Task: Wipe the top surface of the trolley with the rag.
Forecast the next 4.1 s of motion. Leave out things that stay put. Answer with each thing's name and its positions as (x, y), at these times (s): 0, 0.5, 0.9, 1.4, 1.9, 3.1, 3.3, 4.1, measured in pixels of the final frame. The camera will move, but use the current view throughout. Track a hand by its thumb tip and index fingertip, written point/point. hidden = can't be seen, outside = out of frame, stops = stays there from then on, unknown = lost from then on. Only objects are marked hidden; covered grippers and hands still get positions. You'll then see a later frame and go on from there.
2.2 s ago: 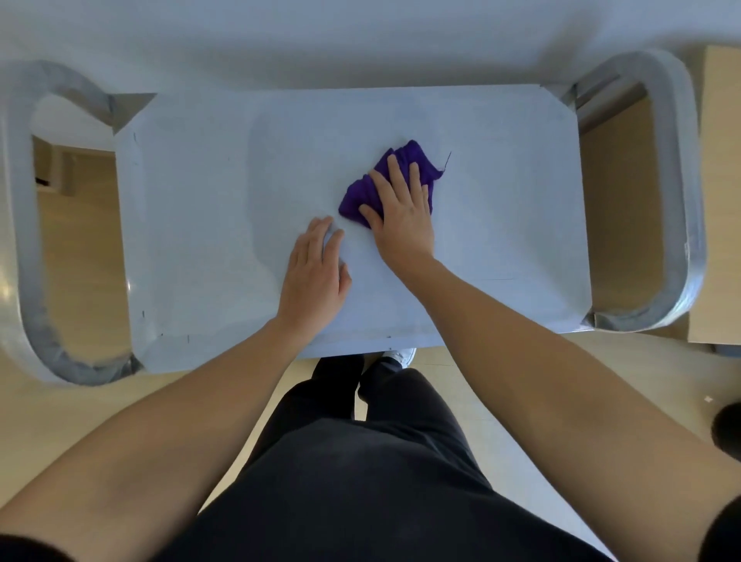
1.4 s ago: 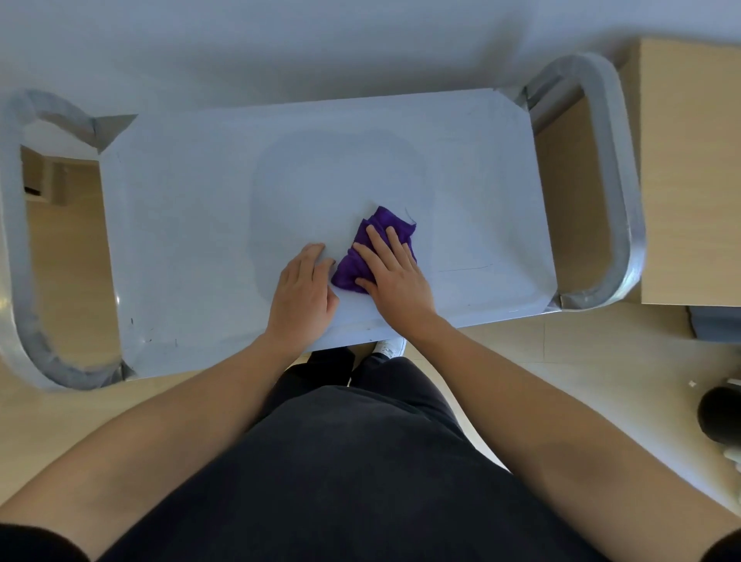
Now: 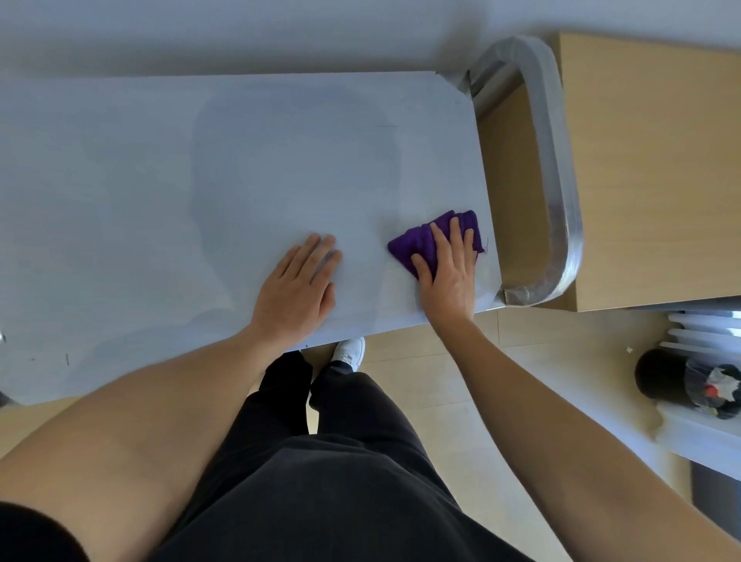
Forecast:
purple rag: (438, 241) (433, 239) (438, 173) (427, 167) (423, 166) (415, 104) (400, 133) (435, 184)
right hand: (417, 255)/(435, 228) (408, 244)/(430, 223) (417, 181)/(434, 159) (409, 178)/(422, 154) (405, 173)/(419, 151) (400, 114)/(413, 91) (385, 144)/(399, 119) (419, 196)/(433, 171)

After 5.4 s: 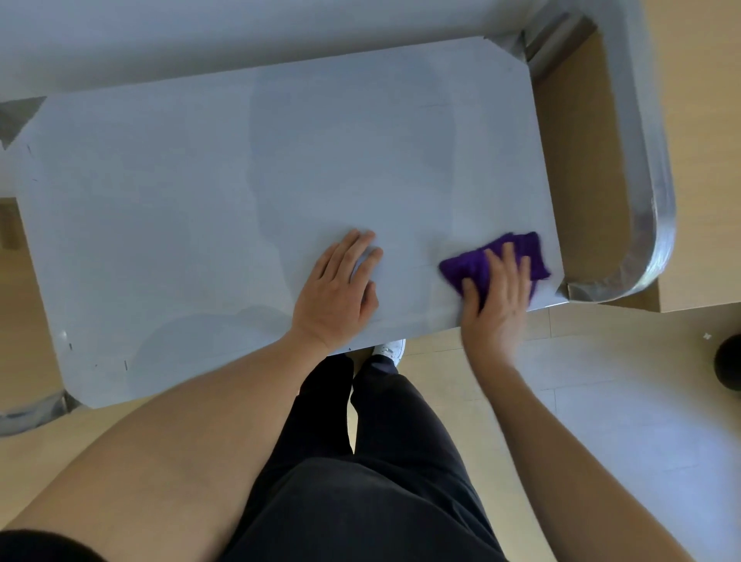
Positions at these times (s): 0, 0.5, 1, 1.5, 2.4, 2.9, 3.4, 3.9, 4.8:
purple rag: (493, 265) (472, 173) (433, 111) (348, 159) (310, 310) (312, 328) (310, 362) (340, 444) outside
left hand: (364, 280)/(370, 251) (364, 281)/(371, 249) (365, 280)/(371, 251) (351, 286)/(356, 262) (270, 318)/(263, 293) (306, 333)/(299, 299) (304, 364)/(298, 345) (309, 436)/(319, 430) outside/(256, 554)
right hand: (469, 281)/(487, 256) (448, 182)/(468, 158) (410, 119)/(430, 91) (340, 187)/(334, 154) (312, 307)/(313, 274) (326, 331)/(309, 280) (337, 369)/(342, 352) (344, 450)/(356, 436) outside/(287, 558)

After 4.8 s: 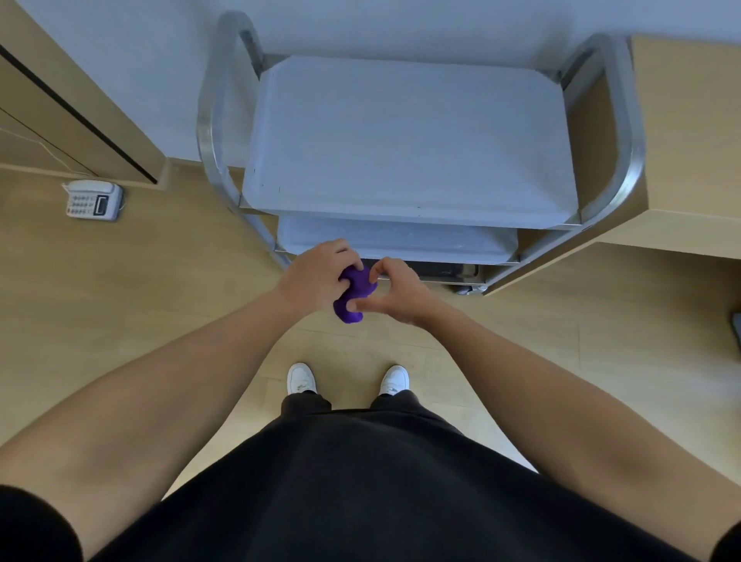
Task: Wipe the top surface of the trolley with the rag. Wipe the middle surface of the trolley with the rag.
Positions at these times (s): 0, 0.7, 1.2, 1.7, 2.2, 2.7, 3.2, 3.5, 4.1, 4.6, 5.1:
purple rag: (354, 291) (311, 294) (312, 296) (302, 286) (342, 297) (332, 283) (316, 234) (314, 225) (307, 218) (298, 226) (289, 231)
left hand: (339, 277)/(356, 267) (292, 270)/(298, 269) (290, 268)/(274, 265) (304, 268)/(312, 274) (317, 284)/(333, 282) (283, 282)/(287, 274) (294, 255)/(293, 247) (286, 249)/(294, 239) (290, 245)/(291, 243) (289, 244)/(289, 245) (280, 253)/(285, 244)
right hand: (349, 308)/(371, 284) (310, 290)/(329, 283) (311, 297)/(322, 290) (305, 281)/(321, 268) (335, 293)/(357, 266) (327, 278)/(339, 260) (310, 235)/(319, 219) (308, 224)/(316, 210) (307, 222)/(307, 204) (298, 231)/(296, 214) (293, 236)/(286, 221)

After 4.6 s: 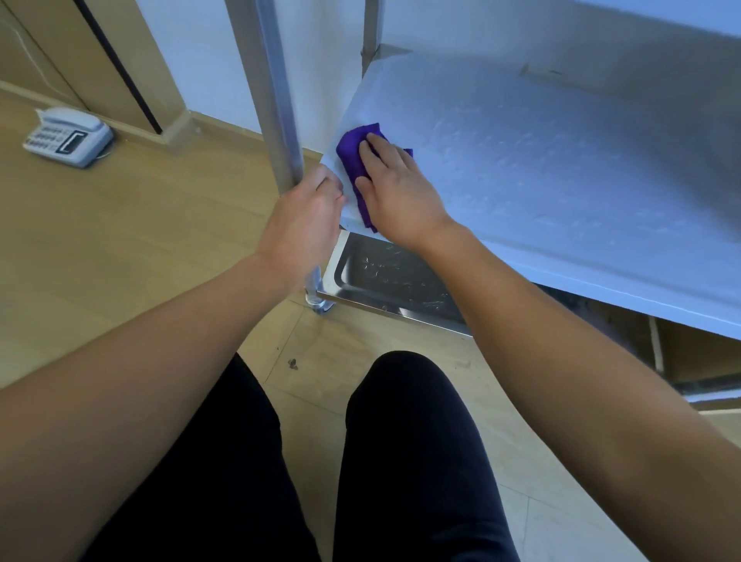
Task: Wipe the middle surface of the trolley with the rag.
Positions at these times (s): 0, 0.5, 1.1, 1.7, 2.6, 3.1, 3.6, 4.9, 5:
purple rag: (365, 166) (344, 169) (336, 159) (471, 174) (400, 97) (403, 124) (405, 89) (396, 129) (416, 109)
left hand: (337, 191)/(335, 199) (309, 208)/(326, 195) (307, 223)/(327, 202) (393, 185)/(389, 174) (373, 169)/(372, 159) stops
right hand: (364, 174)/(366, 142) (349, 177)/(343, 147) (343, 188)/(341, 145) (473, 189)/(484, 149) (406, 99)/(408, 76) (404, 139)/(398, 115) (406, 81)/(408, 52) (394, 135)/(388, 110) (415, 117)/(410, 101)

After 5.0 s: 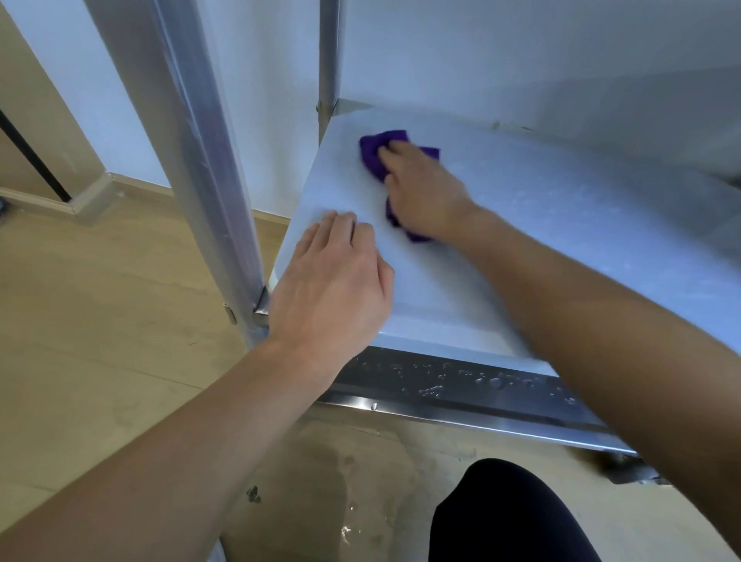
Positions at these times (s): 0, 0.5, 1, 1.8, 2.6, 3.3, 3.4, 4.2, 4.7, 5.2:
purple rag: (393, 170) (446, 154) (481, 148) (392, 234) (464, 207) (458, 250) (483, 250) (399, 230) (526, 244) (585, 226)
left hand: (364, 251)/(353, 241) (365, 250)/(353, 243) (365, 252)/(354, 235) (365, 240)/(343, 210) (417, 250)/(399, 233) (413, 251)/(409, 242) (402, 250)/(402, 237) (346, 245)/(353, 215) (470, 265)/(461, 250) (496, 256)/(478, 245)
right hand: (393, 180)/(383, 161) (438, 163)/(433, 152) (476, 151)/(475, 145) (390, 260)/(363, 239) (471, 212)/(454, 184) (460, 256)/(445, 221) (487, 257)/(472, 222) (403, 246)/(390, 205) (529, 248)/(515, 216) (581, 234)/(571, 204)

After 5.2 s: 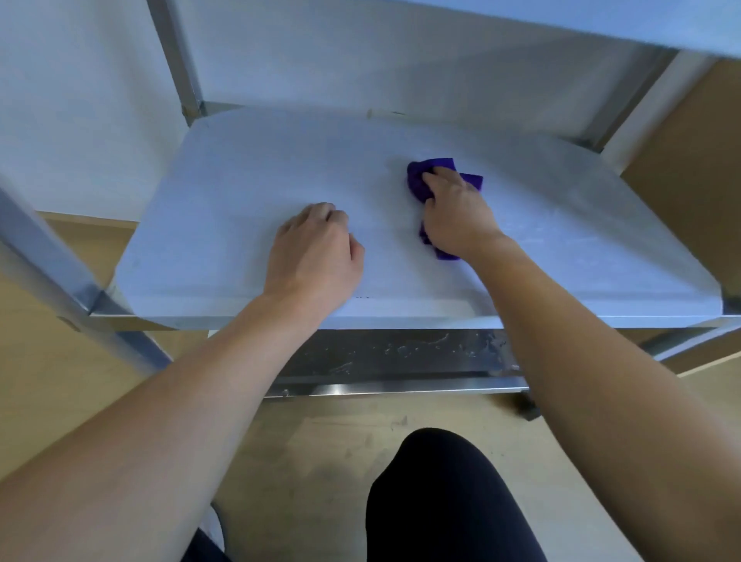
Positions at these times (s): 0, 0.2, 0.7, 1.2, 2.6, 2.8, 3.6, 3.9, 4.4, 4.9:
purple rag: (438, 195) (375, 183) (449, 176) (447, 167) (460, 142) (412, 145) (400, 204) (380, 222) (487, 223) (582, 231)
left hand: (345, 232)/(337, 224) (335, 231)/(332, 225) (340, 230)/(337, 213) (344, 233)/(342, 220) (340, 234)/(341, 210) (339, 233)/(339, 211) (334, 234)/(337, 214) (334, 234)/(340, 220) (442, 245)/(436, 238) (458, 253)/(444, 249)
right hand: (433, 202)/(425, 177) (373, 193)/(361, 172) (439, 185)/(434, 170) (448, 169)/(441, 150) (449, 142)/(446, 127) (407, 152)/(403, 136) (400, 213)/(387, 189) (387, 230)/(368, 202) (496, 233)/(480, 208) (570, 234)/(564, 210)

